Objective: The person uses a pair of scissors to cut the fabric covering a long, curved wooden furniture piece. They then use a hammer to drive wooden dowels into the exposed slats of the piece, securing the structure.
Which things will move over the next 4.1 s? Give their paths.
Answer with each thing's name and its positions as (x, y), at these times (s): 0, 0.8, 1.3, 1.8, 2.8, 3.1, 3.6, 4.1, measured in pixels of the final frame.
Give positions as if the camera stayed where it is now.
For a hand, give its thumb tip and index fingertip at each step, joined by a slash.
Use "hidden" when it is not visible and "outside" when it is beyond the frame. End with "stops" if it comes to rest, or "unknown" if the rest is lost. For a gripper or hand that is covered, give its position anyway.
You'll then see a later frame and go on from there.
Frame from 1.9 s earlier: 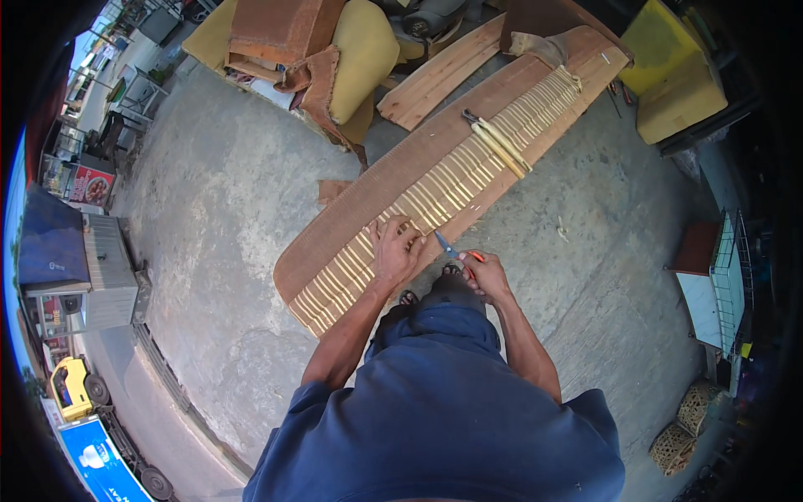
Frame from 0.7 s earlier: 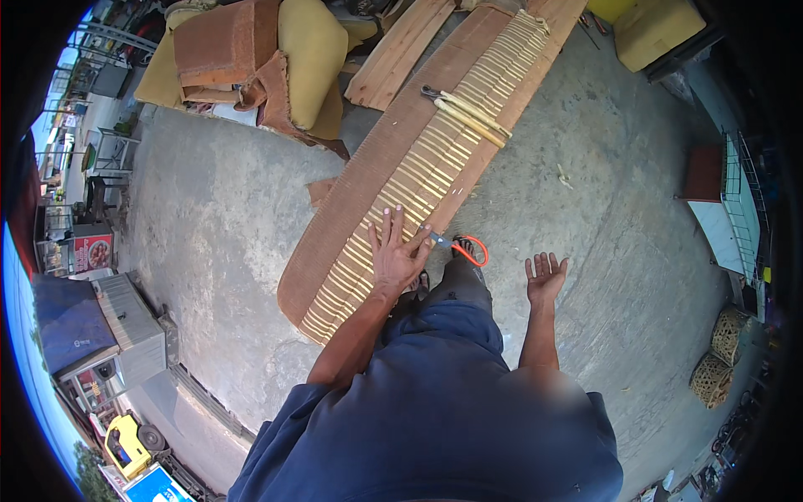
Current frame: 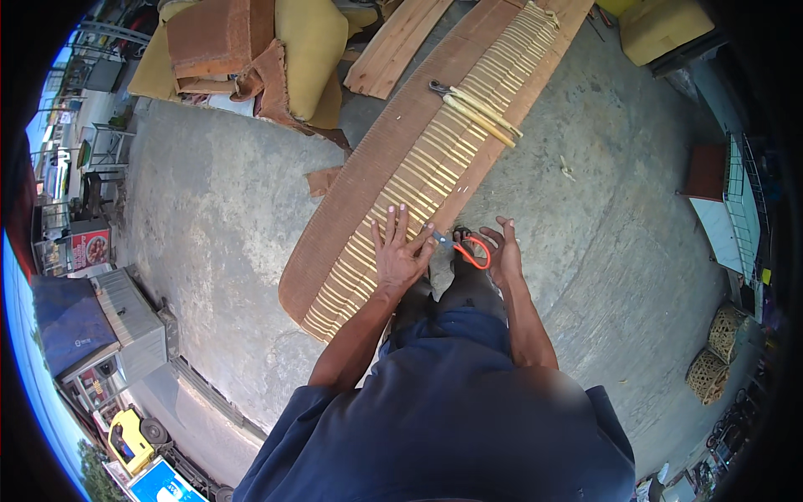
orange-handled scissors: (460, 247) (458, 239) (462, 235) (468, 235) (460, 232) (455, 240) (480, 225) (474, 217)
left hand: (430, 242)/(432, 226) (431, 240)/(431, 221) (423, 231)/(417, 214) (439, 238)/(438, 211) (439, 234)/(437, 208) (438, 239)/(438, 211) (445, 223)/(440, 194) (432, 202)/(425, 197)
right hand: (507, 222)/(490, 223) (460, 244)/(465, 249) (463, 236)/(460, 243) (498, 219)/(483, 218) (459, 231)/(457, 241) (452, 240)/(458, 237) (482, 224)/(478, 231) (476, 215)/(471, 223)

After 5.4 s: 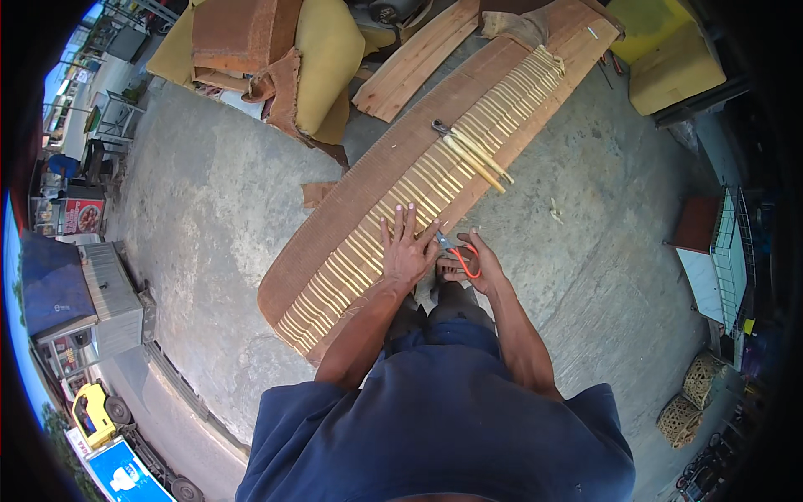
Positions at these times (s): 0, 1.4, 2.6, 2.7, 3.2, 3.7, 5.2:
orange-handled scissors: (455, 251) (447, 263) (446, 263) (449, 266) (479, 234) (475, 233) (467, 229)
left hand: (435, 243)/(437, 224) (428, 251)/(430, 233) (425, 253)/(430, 234) (424, 251)/(430, 233) (448, 214)/(436, 183) (454, 221)/(457, 200) (457, 215)/(460, 194)
right hand: (473, 229)/(454, 238) (450, 252)/(444, 258) (447, 269)/(451, 266) (447, 270)/(451, 267) (481, 237)/(474, 243) (482, 229)/(472, 231) (464, 231)/(470, 232)

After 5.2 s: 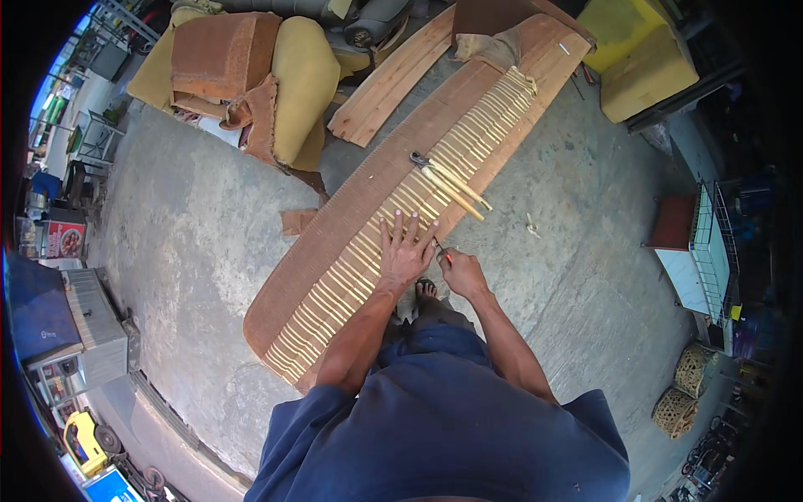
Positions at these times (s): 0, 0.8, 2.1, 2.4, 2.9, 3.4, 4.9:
orange-handled scissors: (444, 254) (453, 253) (449, 254) (446, 243) (399, 269) (351, 296) (356, 298)
pincers with long cream handles: (450, 184) (450, 184) (450, 184) (450, 184) (447, 179) (478, 220) (464, 290)
left hand: (434, 242)/(436, 221) (429, 246)/(430, 227) (429, 246)/(428, 225) (408, 224)/(403, 205) (348, 268)/(345, 270) (369, 289)/(360, 288) (373, 288)/(365, 288)
right hand: (442, 257)/(447, 256) (453, 251)/(449, 259) (445, 257)/(446, 259) (445, 256)/(451, 255) (452, 207)/(471, 172) (485, 230)/(491, 227) (459, 300)/(464, 300)

